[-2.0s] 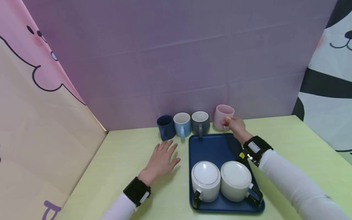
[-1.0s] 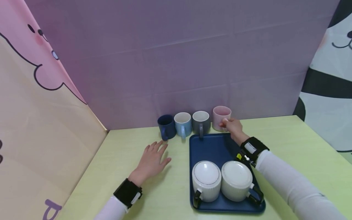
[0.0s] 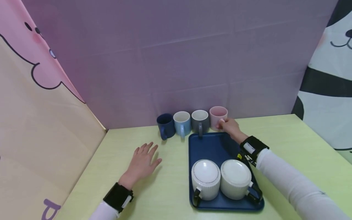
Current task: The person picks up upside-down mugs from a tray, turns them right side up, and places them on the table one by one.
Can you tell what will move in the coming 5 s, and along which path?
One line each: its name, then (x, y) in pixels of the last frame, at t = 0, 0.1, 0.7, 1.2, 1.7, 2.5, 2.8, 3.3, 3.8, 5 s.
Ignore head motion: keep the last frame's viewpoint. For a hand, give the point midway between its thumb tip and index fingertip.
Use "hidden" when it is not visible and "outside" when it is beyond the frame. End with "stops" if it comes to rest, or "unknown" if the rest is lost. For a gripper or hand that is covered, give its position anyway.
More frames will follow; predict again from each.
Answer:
white ribbed mug with black handle: (235, 179) (235, 179) (235, 179) (235, 179) (235, 179) (235, 179) (235, 179) (235, 179) (235, 179) (232, 171)
right hand: (220, 123) (220, 123) (228, 120) (233, 128) (237, 143) (249, 166) (252, 174) (253, 187) (252, 188) (249, 174)

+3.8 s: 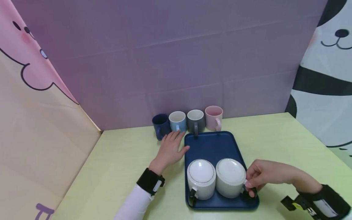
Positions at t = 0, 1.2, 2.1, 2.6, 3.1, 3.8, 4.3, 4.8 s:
white ribbed mug with black handle: (231, 178) (229, 170) (227, 153) (223, 140) (222, 130) (219, 117) (216, 109) (216, 107)
left hand: (188, 139) (192, 137) (194, 135) (199, 134) (202, 131) (211, 125) (216, 123) (213, 120)
right hand: (248, 186) (245, 172) (243, 155) (239, 142) (236, 132) (229, 121) (227, 115) (226, 115)

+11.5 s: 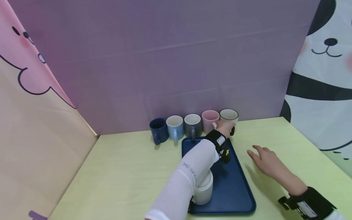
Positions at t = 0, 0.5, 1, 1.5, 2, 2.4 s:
right hand: (251, 149) (248, 147) (242, 146) (234, 145) (229, 144) unknown

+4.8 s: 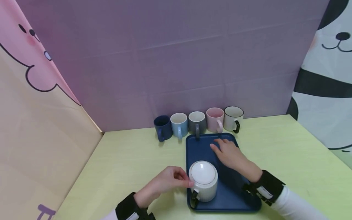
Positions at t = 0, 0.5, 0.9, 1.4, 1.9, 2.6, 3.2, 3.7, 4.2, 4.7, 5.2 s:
white ribbed mug with black handle: (203, 181) (203, 181) (204, 181) (203, 181) (203, 181) (201, 174) (194, 159) (192, 151) (191, 143) (190, 137) (191, 132)
left hand: (191, 182) (195, 192) (199, 196) (200, 197) (200, 197) (195, 187) (190, 172) (189, 162) (189, 155) (189, 148) (191, 144)
right hand: (214, 143) (211, 143) (208, 143) (208, 143) (209, 141) (212, 139) (213, 138) (213, 138) (212, 139) (208, 146) (205, 149)

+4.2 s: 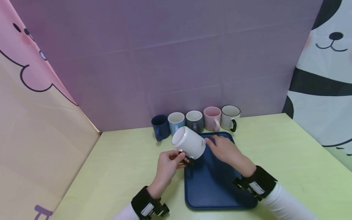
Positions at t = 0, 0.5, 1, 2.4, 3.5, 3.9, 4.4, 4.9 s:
white ribbed mug with black handle: (189, 142) (188, 136) (189, 131) (189, 125) (187, 121) (188, 122) (189, 121) (196, 117)
left hand: (187, 154) (187, 147) (188, 143) (190, 136) stops
right hand: (209, 138) (206, 144) (202, 148) (196, 139) (197, 132) (198, 132) (200, 131) (205, 127)

